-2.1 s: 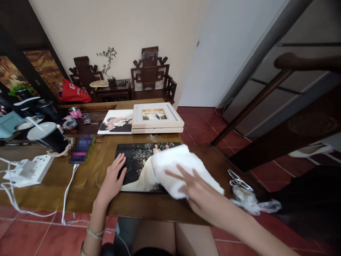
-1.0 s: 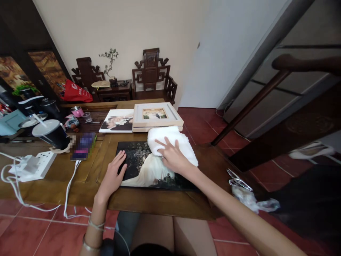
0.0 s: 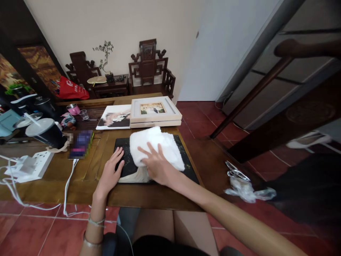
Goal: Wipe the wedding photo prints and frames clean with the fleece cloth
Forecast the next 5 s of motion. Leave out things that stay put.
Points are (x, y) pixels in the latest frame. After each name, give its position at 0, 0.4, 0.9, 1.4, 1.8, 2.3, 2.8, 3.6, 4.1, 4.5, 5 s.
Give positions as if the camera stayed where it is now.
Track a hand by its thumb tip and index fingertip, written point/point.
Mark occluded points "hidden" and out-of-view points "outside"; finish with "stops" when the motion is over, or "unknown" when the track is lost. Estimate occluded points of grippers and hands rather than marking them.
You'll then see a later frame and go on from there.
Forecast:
white fleece cloth: (156, 148) (179, 148) (181, 175) (156, 155) (159, 161) (156, 168) (141, 147) (135, 140) (171, 135) (176, 171) (170, 146)
left hand: (125, 160)/(126, 150) (125, 161)/(127, 150) (124, 160)/(126, 150) (121, 159)/(122, 151) (121, 159)/(123, 151) (120, 159)/(120, 147) (113, 156)/(115, 144) (121, 160)/(122, 151) stops
right hand: (151, 168)/(140, 164) (185, 169)/(171, 170) (188, 205)/(171, 205) (150, 167)/(140, 162) (162, 182)/(148, 180) (153, 194)/(143, 193) (131, 164)/(124, 162) (124, 150)/(118, 148) (171, 149)/(163, 147) (180, 201)/(170, 204) (159, 164)/(158, 165)

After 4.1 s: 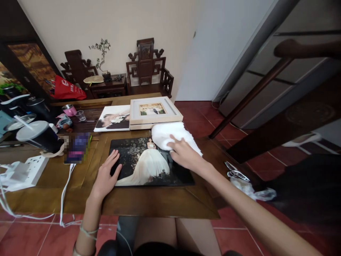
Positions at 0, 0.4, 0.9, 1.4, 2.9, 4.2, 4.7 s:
white fleece cloth: (174, 138) (180, 176) (172, 150) (169, 147) (170, 189) (144, 145) (151, 166)
right hand: (174, 152)/(165, 151) (186, 210)/(175, 213) (161, 168)/(160, 170) (163, 161)/(162, 163) (160, 222)/(154, 220) (128, 157)/(127, 154) (145, 189)/(141, 192)

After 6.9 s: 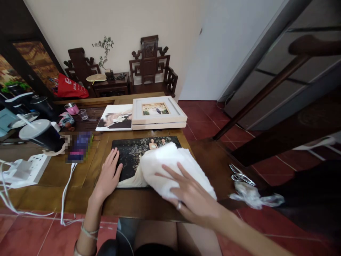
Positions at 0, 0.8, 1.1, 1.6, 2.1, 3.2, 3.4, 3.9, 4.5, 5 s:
white fleece cloth: (174, 172) (175, 168) (168, 137) (184, 185) (172, 141) (172, 183) (165, 162) (159, 179) (147, 151) (155, 151)
right hand: (169, 198)/(170, 204) (169, 191)/(168, 197) (159, 146)/(158, 149) (187, 213)/(184, 220) (165, 151)/(164, 157) (161, 211)/(159, 213) (152, 182)/(148, 180) (144, 205)/(143, 204) (128, 168)/(128, 165) (139, 162)/(137, 160)

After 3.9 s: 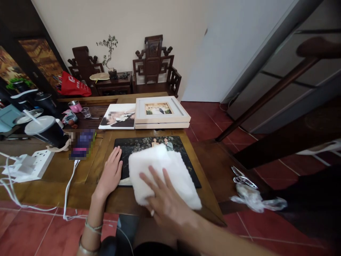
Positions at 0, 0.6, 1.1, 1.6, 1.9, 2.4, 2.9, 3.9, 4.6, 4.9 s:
white fleece cloth: (162, 177) (150, 150) (158, 150) (149, 174) (162, 148) (145, 141) (177, 151) (181, 144) (180, 146) (179, 168)
right hand: (146, 203)/(145, 202) (131, 165)/(130, 163) (141, 160)/(140, 158) (142, 204)/(138, 206) (152, 160)/(147, 162) (130, 145)/(128, 147) (172, 166)/(178, 174) (171, 153)/(170, 158) (170, 157)/(170, 162) (173, 192)/(174, 200)

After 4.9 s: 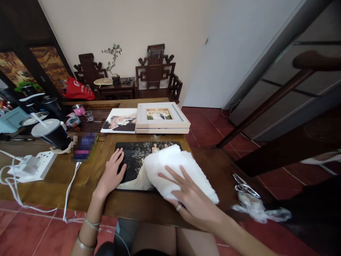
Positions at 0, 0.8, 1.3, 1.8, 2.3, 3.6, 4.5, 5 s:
white fleece cloth: (177, 174) (180, 165) (182, 177) (175, 145) (182, 181) (169, 163) (162, 185) (151, 152)
right hand: (172, 196)/(172, 205) (173, 185)/(172, 191) (175, 202)/(175, 208) (164, 154)/(163, 156) (176, 204)/(174, 210) (154, 183)/(150, 181) (151, 216)/(151, 218) (132, 163)/(131, 160)

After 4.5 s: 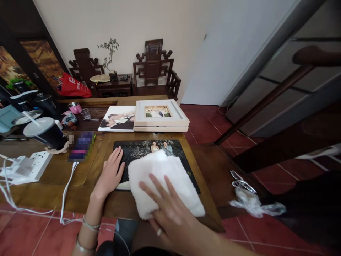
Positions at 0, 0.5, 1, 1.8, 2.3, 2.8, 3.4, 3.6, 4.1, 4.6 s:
white fleece cloth: (162, 185) (150, 151) (164, 158) (165, 160) (143, 146) (184, 173) (187, 181) (180, 154) (180, 167) (178, 152)
right hand: (151, 217)/(151, 219) (131, 163)/(130, 160) (149, 173)/(146, 171) (149, 169)/(150, 173) (126, 153)/(128, 155) (175, 185)/(179, 193) (178, 202)/(176, 204) (178, 170)/(171, 171) (202, 193)/(177, 185) (187, 171)/(168, 169)

